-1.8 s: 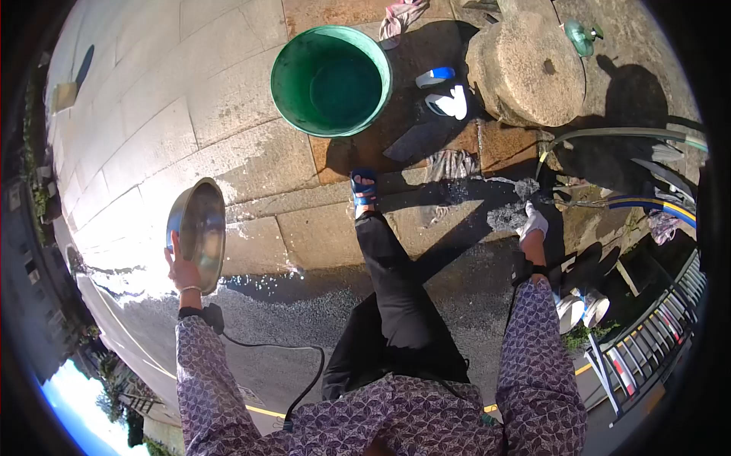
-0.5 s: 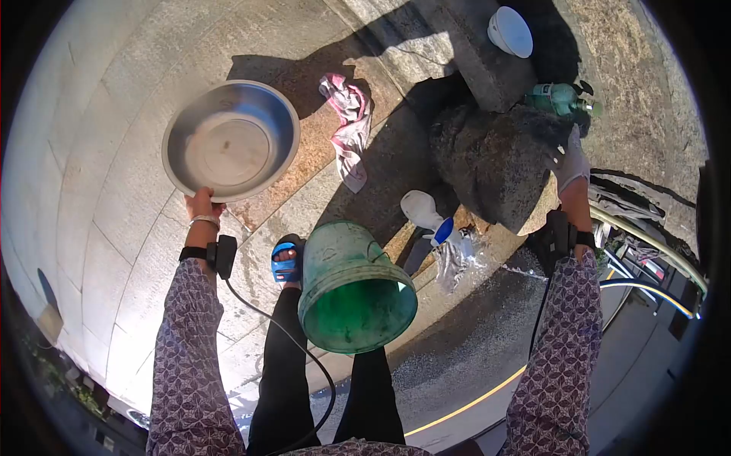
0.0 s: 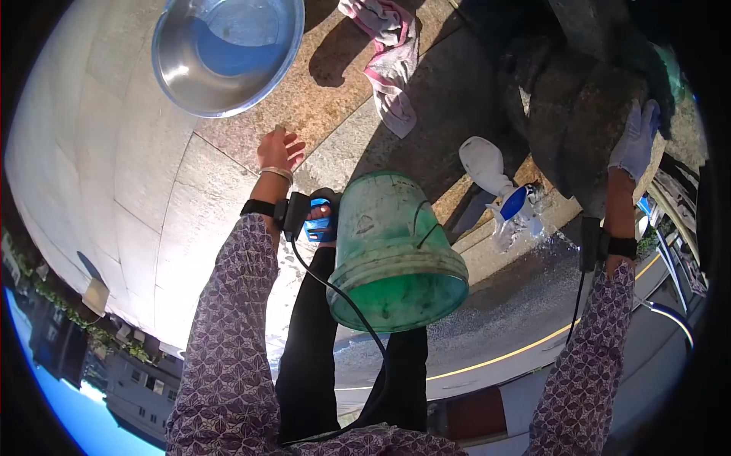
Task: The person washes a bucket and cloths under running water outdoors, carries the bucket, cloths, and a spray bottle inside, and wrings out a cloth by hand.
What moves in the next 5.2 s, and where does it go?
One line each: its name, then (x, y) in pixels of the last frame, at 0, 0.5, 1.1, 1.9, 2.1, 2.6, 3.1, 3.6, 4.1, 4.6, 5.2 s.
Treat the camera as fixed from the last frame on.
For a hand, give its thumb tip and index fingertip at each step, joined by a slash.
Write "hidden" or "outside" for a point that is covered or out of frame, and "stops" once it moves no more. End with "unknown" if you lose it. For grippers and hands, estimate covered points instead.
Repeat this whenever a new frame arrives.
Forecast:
green plastic bucket: (395, 255) (395, 255) (395, 255) (395, 255) (395, 255) (395, 255) (389, 264) (512, 278) (568, 225) (574, 237) (565, 237)
pink and white striped towel: (388, 57) (394, 50) (518, 306) (578, 303) (592, 290) (591, 291) (578, 315) (566, 336) (552, 377) (591, 324) (591, 263)
left hand: (275, 120)/(279, 122) (413, 83)/(412, 70) (527, 353)/(532, 342) (616, 319)/(614, 313) (628, 291)/(623, 289) (513, 271)/(526, 245) (413, 262)/(408, 245) (535, 291)/(535, 275) (569, 253)/(566, 232) (589, 251)/(597, 232) (590, 240)/(595, 222)
right hand: (635, 103)/(650, 96) (636, 110)/(660, 114) (503, 294)/(512, 267) (582, 321)/(580, 313) (606, 312)/(603, 307) (618, 304)/(617, 300) (616, 301)/(617, 292) (582, 361)/(584, 349) (555, 399)/(559, 396) (593, 362)/(595, 344) (567, 244)/(565, 236)

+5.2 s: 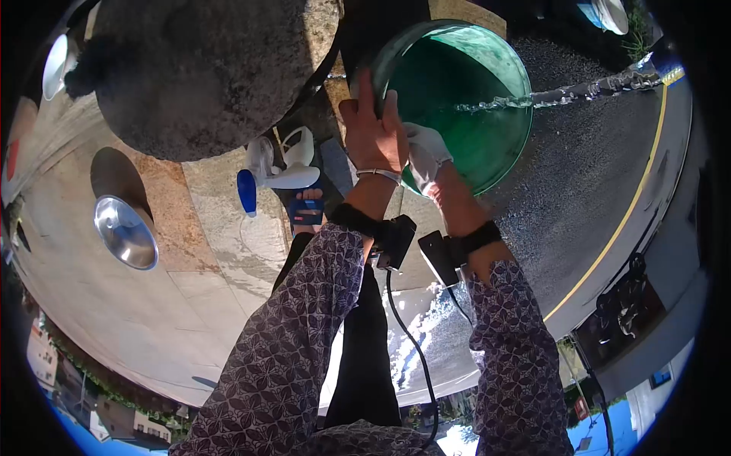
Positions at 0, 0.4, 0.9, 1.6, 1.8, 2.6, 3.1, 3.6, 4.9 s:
green plastic bucket: (452, 108) (447, 110) (459, 118) (464, 117) (448, 118) (447, 115) (463, 136) (465, 120) (459, 119)
pink and white striped towel: (505, 110) (468, 65) (520, 134) (493, 78) (475, 97) (474, 64) (435, 182) (479, 193) (463, 145)
left hand: (397, 100)/(371, 74) (396, 94)/(365, 77) (385, 100)/(361, 80) (384, 101)/(360, 77) (382, 100)/(359, 74) (392, 95)/(367, 74) (411, 112)/(397, 81) (436, 190)/(438, 188) (436, 168)/(441, 156)
right hand: (401, 135)/(391, 127) (517, 75)/(519, 71) (560, 150)/(555, 139) (534, 94)/(532, 67) (514, 141)/(519, 135) (519, 98)/(519, 92) (459, 220)/(467, 193) (504, 231)/(508, 209) (488, 127)/(494, 111)

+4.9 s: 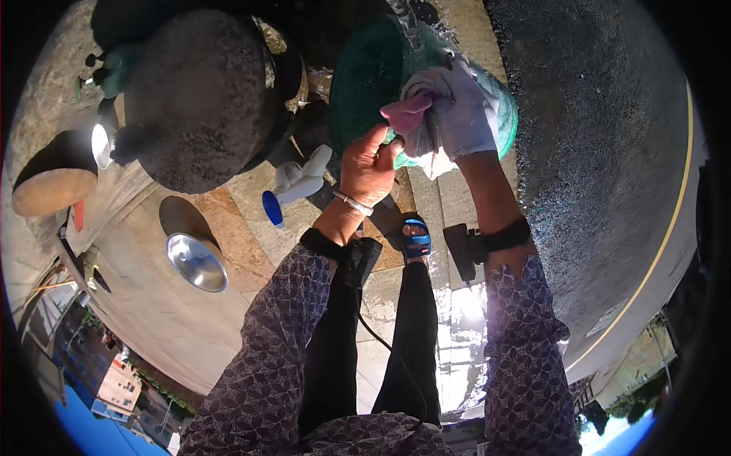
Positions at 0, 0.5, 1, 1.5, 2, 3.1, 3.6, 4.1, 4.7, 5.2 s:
green plastic bucket: (397, 91) (390, 90) (403, 103) (410, 119) (407, 109) (428, 143) (436, 145) (421, 140) (432, 124) (418, 114)
pink and white striped towel: (418, 114) (461, 103) (464, 99) (456, 142) (436, 151) (493, 131) (505, 127) (485, 115) (495, 121) (460, 116)
left hand: (399, 145)/(398, 132) (435, 127)/(427, 90) (440, 140)/(444, 115) (406, 107)/(398, 108) (377, 84)/(368, 88) (418, 120)/(405, 130) (454, 119)/(435, 132) (464, 89)/(439, 103) (460, 82)/(435, 94) (437, 77)/(413, 94)
right hand: (435, 85)/(438, 68) (460, 72)/(466, 49) (464, 67)/(458, 41) (465, 97)/(464, 80) (460, 136)/(472, 111) (488, 100)/(482, 88) (507, 109)/(506, 94) (483, 89)/(481, 87) (495, 121)/(500, 104) (453, 124)/(461, 86)

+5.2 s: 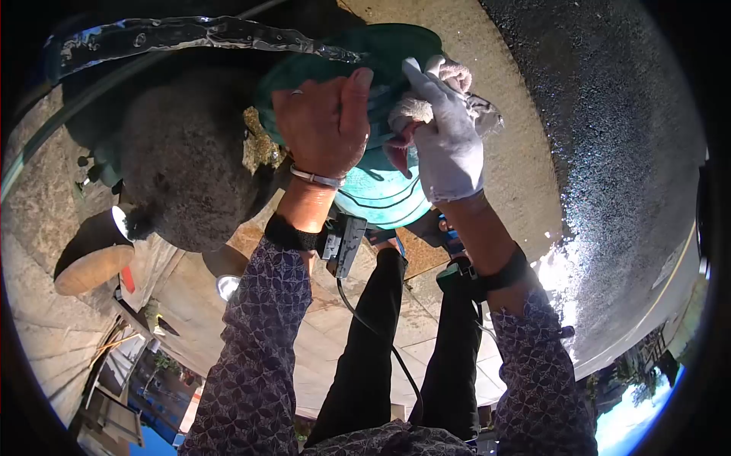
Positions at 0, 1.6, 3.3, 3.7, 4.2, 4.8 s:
green plastic bucket: (371, 123) (399, 111) (366, 148) (404, 122) (409, 128) (524, 174)
pink and white striped towel: (428, 105) (500, 79) (446, 63) (445, 194) (465, 204) (604, 271)
left hand: (372, 72)/(356, 103) (413, 146)/(387, 161) (397, 228)/(378, 241) (407, 72)/(378, 88) (378, 73)/(356, 74) (434, 138)/(437, 139)
right hand: (425, 116)/(414, 67) (497, 62)/(484, 46) (438, 73)/(441, 65) (454, 192)/(456, 179) (484, 188)/(480, 188) (618, 257)/(615, 252)

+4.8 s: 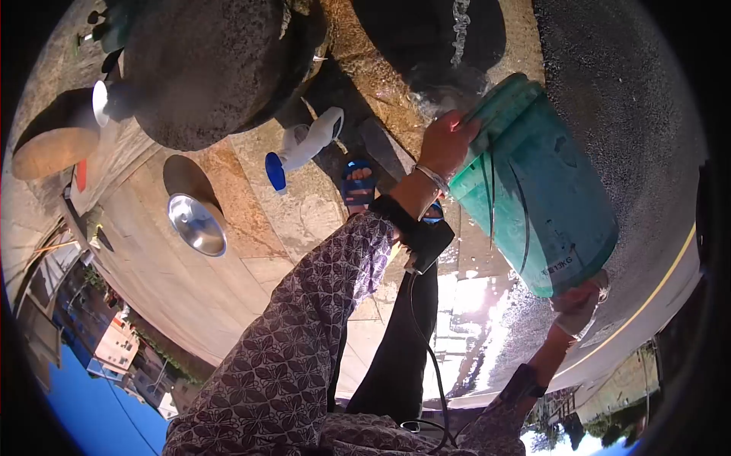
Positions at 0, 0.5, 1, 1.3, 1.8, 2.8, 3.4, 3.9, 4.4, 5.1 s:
green plastic bucket: (535, 186) (568, 232) (510, 137) (539, 242) (430, 290) (172, 197) (184, 183) stops
pink and white striped towel: (577, 295) (609, 357) (522, 257) (549, 377) (502, 394) (460, 260) (554, 241) (461, 53) (461, 53) (466, 89)
gray cloth: (440, 96) (440, 96) (440, 96) (440, 96) (440, 96) (440, 96) (440, 96) (440, 96) (485, 114) (539, 173)
left hand: (477, 119)/(475, 122) (498, 171)/(496, 179) (475, 140)/(464, 132) (460, 178)/(461, 192) (329, 288)/(344, 288) (175, 207)/(175, 207) (261, 232)/(257, 225) (362, 198)/(361, 197) (409, 104)/(410, 94) (459, 144)/(459, 141)
right hand: (587, 290)/(585, 285) (610, 339)/(619, 330) (564, 252)/(562, 239) (595, 344)/(608, 328) (552, 343)/(537, 333) (499, 261)/(518, 246) (589, 241)/(586, 228) (562, 126)/(554, 125) (496, 124)/(503, 109) (485, 139)/(482, 142)

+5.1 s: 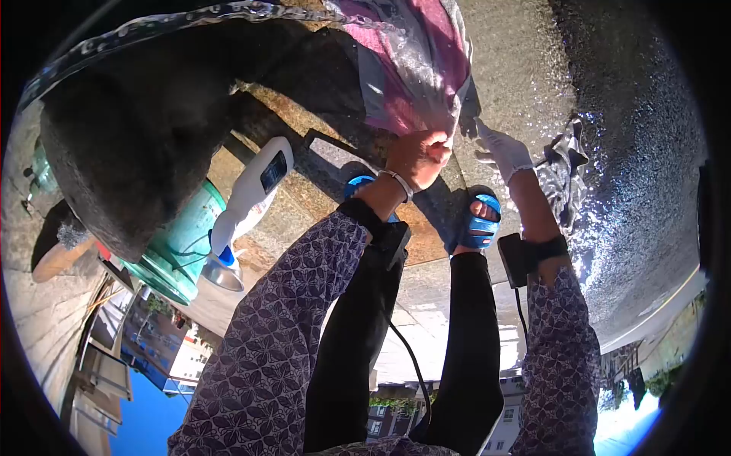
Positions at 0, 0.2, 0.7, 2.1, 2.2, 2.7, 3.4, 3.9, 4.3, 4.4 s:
pink and white striped towel: (411, 66) (422, 71) (416, 14) (410, 35) (413, 38) (418, 49) hidden (430, 103) (434, 57) (435, 52)
left hand: (443, 145)/(443, 140) (448, 150)/(445, 146) (387, 49)/(397, 36) (277, 84)/(304, 77) (316, 88)/(327, 93) (357, 36)/(341, 25) (118, 57)/(109, 49) (381, 182)/(377, 174) (328, 129)/(326, 130) (327, 125)/(321, 124)
right hand: (485, 124)/(484, 126) (462, 97)/(458, 88) unknown

